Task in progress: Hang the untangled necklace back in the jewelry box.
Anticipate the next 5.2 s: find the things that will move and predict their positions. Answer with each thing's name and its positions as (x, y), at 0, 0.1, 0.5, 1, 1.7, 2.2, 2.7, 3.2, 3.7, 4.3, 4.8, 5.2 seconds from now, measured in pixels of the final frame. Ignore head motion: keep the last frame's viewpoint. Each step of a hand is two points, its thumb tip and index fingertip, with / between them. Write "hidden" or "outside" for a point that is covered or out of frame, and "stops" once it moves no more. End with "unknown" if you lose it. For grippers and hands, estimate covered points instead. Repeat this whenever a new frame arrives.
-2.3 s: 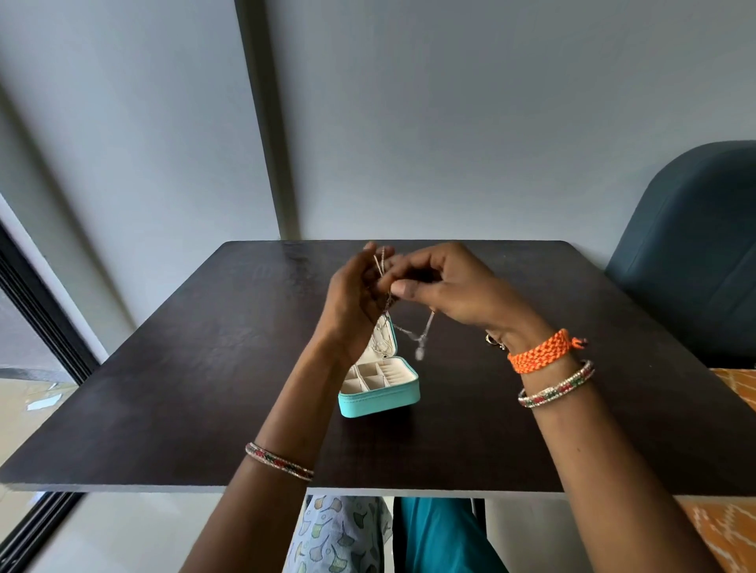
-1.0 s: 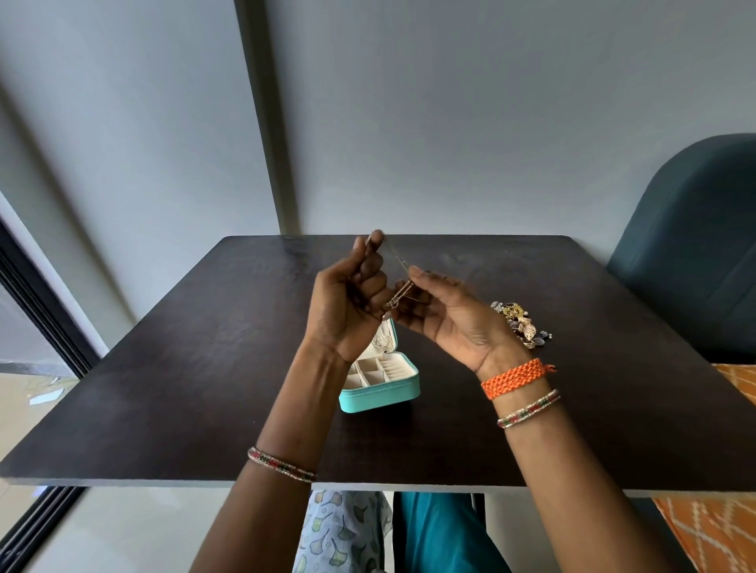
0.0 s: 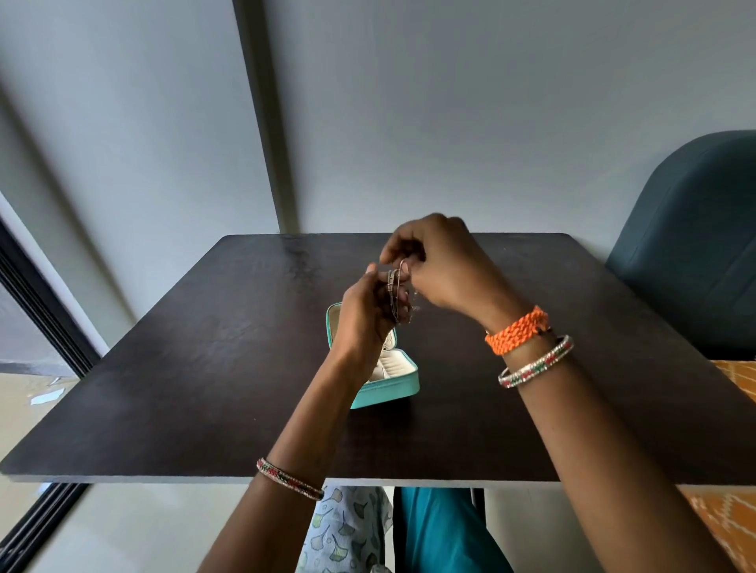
thin silver necklace: (397, 291) (406, 287) (398, 297) (386, 270) (387, 291) (380, 305) (369, 313) (363, 326) (371, 335) (367, 334) (368, 337) (369, 340)
left hand: (379, 265)/(408, 278) (395, 268)/(411, 280) (398, 268)/(413, 273) (364, 246)/(371, 249) (375, 255)/(386, 266) (383, 262)/(387, 278) (366, 283)/(367, 300) (359, 300)/(359, 314) (363, 312)/(356, 317) (350, 311)/(352, 317) (355, 312)/(355, 317) (361, 319)/(354, 327)
right hand: (412, 258)/(385, 257) (412, 256)/(391, 252) (400, 284)/(385, 284) (399, 262)/(396, 272) (382, 297)/(383, 306) (385, 277)/(380, 268) (368, 291)/(370, 287) (364, 303)/(362, 306) (368, 314)/(367, 312) (364, 308)/(367, 312) (370, 307)/(373, 313) (371, 311)/(376, 324)

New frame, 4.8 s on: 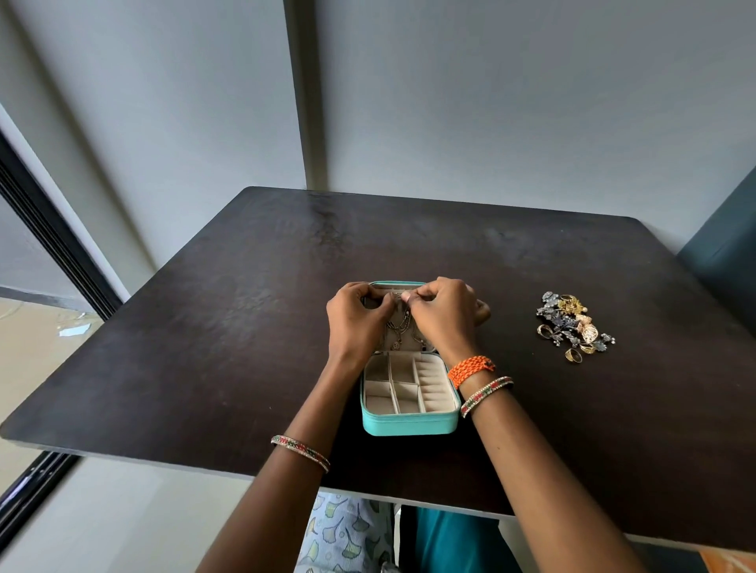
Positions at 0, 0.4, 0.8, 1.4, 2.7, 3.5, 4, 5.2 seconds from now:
turquoise jewelry box: (406, 363) (404, 368) (405, 367) (408, 369) (407, 349) (405, 346) (407, 345) (399, 338)
left hand: (389, 295)/(389, 300) (395, 303)/(387, 312) (395, 302)/(385, 312) (395, 310)/(385, 312) (371, 295)/(394, 270) (382, 284)/(388, 269) (390, 302)/(387, 273) (366, 297)/(357, 266)
right hand: (407, 290)/(409, 297) (407, 295)/(412, 311) (403, 291)/(413, 309) (406, 309)/(411, 307) (431, 327)/(402, 308) (437, 332)/(405, 313) (450, 322)/(429, 291) (434, 324)/(433, 320)

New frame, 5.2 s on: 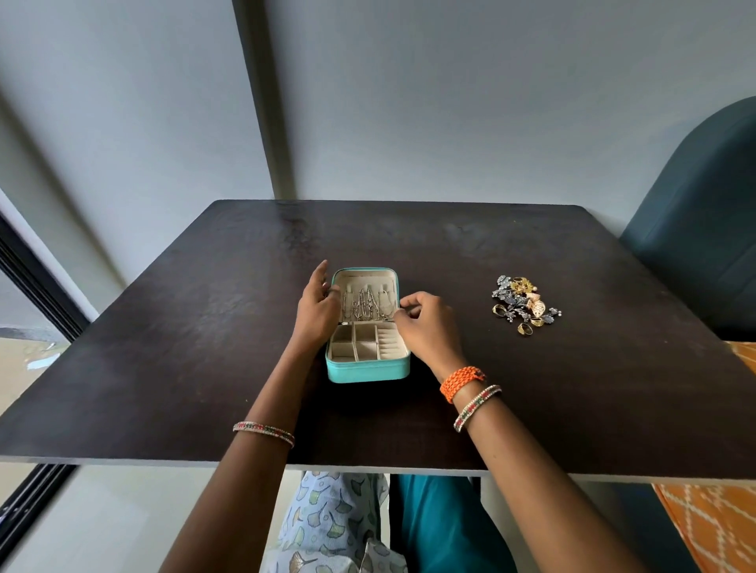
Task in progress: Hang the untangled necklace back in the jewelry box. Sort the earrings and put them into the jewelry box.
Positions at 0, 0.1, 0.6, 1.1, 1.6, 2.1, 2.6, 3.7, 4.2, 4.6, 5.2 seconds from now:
turquoise jewelry box: (367, 327) (369, 324) (359, 324) (359, 324) (359, 324) (359, 324) (369, 330) (368, 328) (386, 306) stops
gold ring: (524, 330) (524, 330) (522, 316) (521, 304) (471, 274) (437, 268) (386, 330) (403, 316) stops
gold ring: (500, 311) (500, 311) (500, 311) (500, 311) (500, 311) (500, 311) (500, 311) (500, 311) (500, 311) (489, 318) (443, 290)
left hand: (335, 292)/(325, 264) (338, 285)/(334, 256) (477, 295)/(502, 292) (478, 298)/(490, 290) (467, 277)/(471, 281) (421, 275)/(435, 277) (340, 344)/(340, 309) (337, 353)/(339, 313) (360, 330)/(364, 300) (358, 328)/(365, 301) (358, 328)/(366, 305)
right hand: (397, 310)/(397, 307) (411, 303)/(407, 302) (516, 316)/(532, 326) (513, 307)/(514, 308) (476, 289)/(473, 276) (438, 272)/(437, 266) (390, 331)/(386, 321) (438, 332)/(412, 313) (485, 294)/(503, 300) (498, 318)/(491, 322) (447, 297)/(442, 288)

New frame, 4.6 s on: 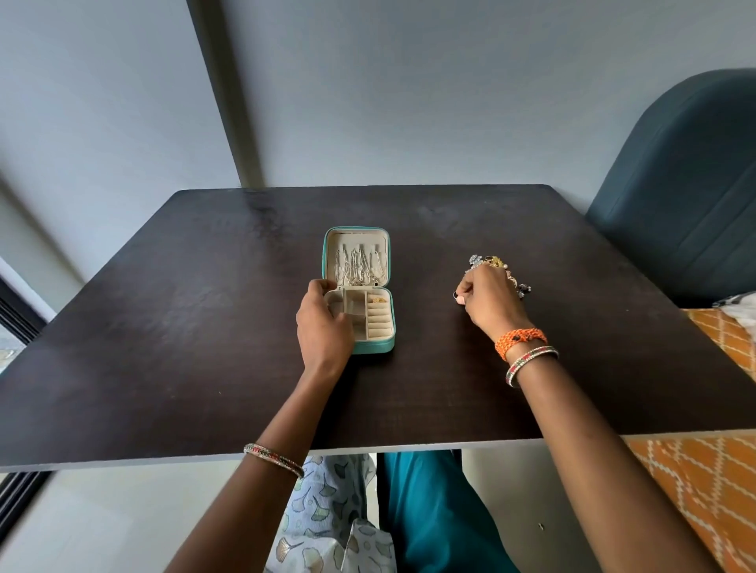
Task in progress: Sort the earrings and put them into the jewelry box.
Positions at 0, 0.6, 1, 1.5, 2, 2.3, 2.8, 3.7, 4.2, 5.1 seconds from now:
gold ring: (461, 297) (413, 270) (412, 268) (399, 283) (383, 301) stops
gold ring: (507, 298) (507, 298) (507, 298) (507, 298) (507, 298) (507, 298) (507, 298) (502, 298) (406, 294) (381, 313)
right hand: (470, 297)/(463, 301) (418, 278)/(413, 269) (414, 272)/(410, 270) (405, 282)/(396, 281) (387, 294)/(379, 288) (384, 297)/(382, 289) (384, 294)/(380, 299) (510, 298)/(501, 298) (411, 296)/(406, 296) (381, 308)/(380, 300)

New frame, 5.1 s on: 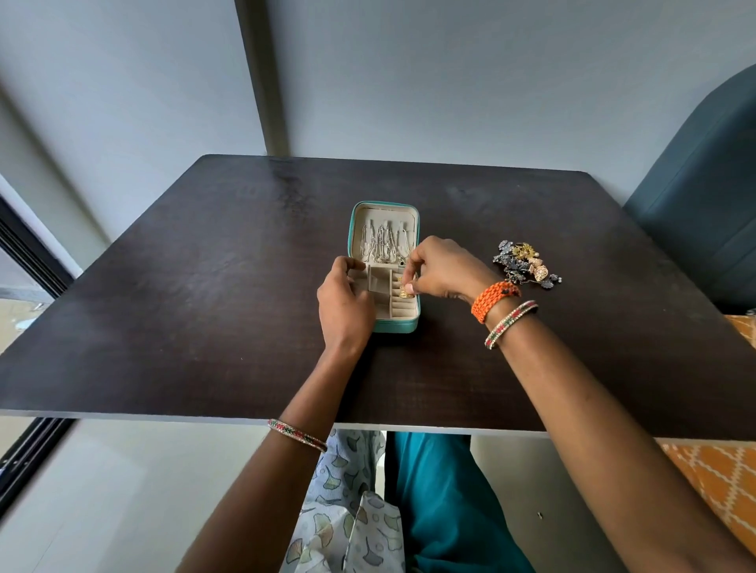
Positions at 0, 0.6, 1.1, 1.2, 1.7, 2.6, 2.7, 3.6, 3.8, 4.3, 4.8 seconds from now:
gold ring: (524, 248) (524, 248) (524, 248) (524, 248) (524, 248) (521, 252) (522, 253) (407, 299) (405, 301) stops
rose-gold earring: (535, 263) (535, 263) (535, 263) (532, 269) (523, 283) stops
left hand: (352, 295)/(363, 270) (353, 289)/(362, 267) (367, 287)/(377, 265) (368, 288)/(378, 266) (367, 290)/(379, 271) (366, 291)/(381, 273) (366, 291)/(380, 274) (368, 288)/(376, 274) (369, 288)/(376, 275) (367, 288)/(377, 276) (353, 297)/(357, 264)
right hand: (406, 287)/(406, 279) (479, 261)/(490, 258) (558, 274)/(537, 258) (559, 280)/(530, 264) (551, 267)/(518, 248) (526, 248)/(525, 255) (524, 253)/(522, 262) (413, 303)/(408, 300) (412, 303)/(408, 303) (408, 300)/(408, 292) (409, 298)/(415, 292)

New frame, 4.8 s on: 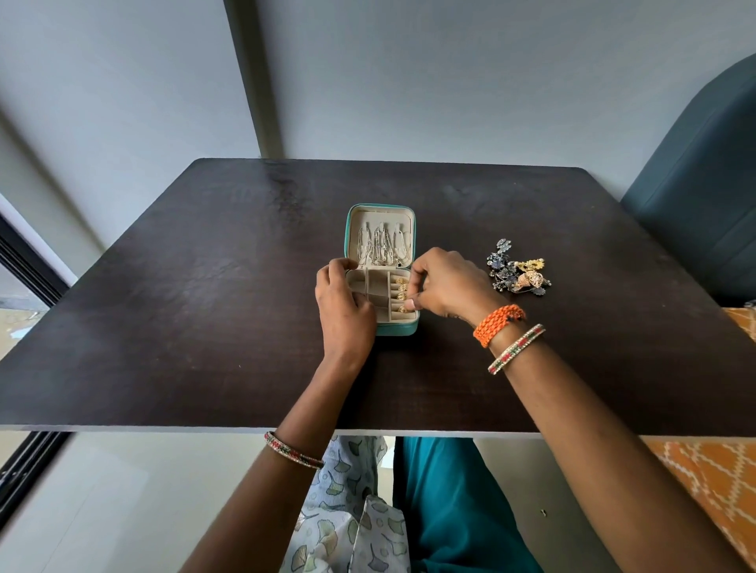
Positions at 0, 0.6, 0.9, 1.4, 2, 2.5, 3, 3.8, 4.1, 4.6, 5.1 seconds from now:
turquoise jewelry box: (382, 271) (382, 270) (382, 269) (382, 270) (344, 272) stops
gold ring: hidden (404, 287) (405, 287) (367, 281) stops
gold ring: (404, 307) (373, 290) stops
rose-gold earring: (522, 282) (522, 282) (522, 282) (522, 282) (522, 282) (522, 282) (522, 282) (514, 273) (495, 276) (475, 269) (451, 260)
rose-gold earring: (534, 279) (534, 279) (534, 279) (534, 279) (534, 279) (534, 279) hidden hidden (534, 281) (498, 269) (466, 263)
left hand: (351, 300)/(355, 267) (350, 301)/(357, 268) (349, 300)/(356, 268) (348, 302)/(353, 261) (320, 289)/(315, 248) (462, 252)/(479, 237) (432, 264)/(442, 256) (518, 268)/(516, 270) (491, 261)/(496, 270) (476, 267)/(483, 266) (452, 249)/(462, 251)
right hand: (408, 300)/(414, 294) (412, 275)/(407, 278) (412, 275)/(405, 278) (418, 274)/(420, 270) (401, 279)/(399, 280) (522, 237)/(518, 247) (507, 251)/(503, 247) (526, 265)/(518, 253) (532, 279)/(544, 291) (507, 267)/(505, 261) (458, 265)/(455, 265)

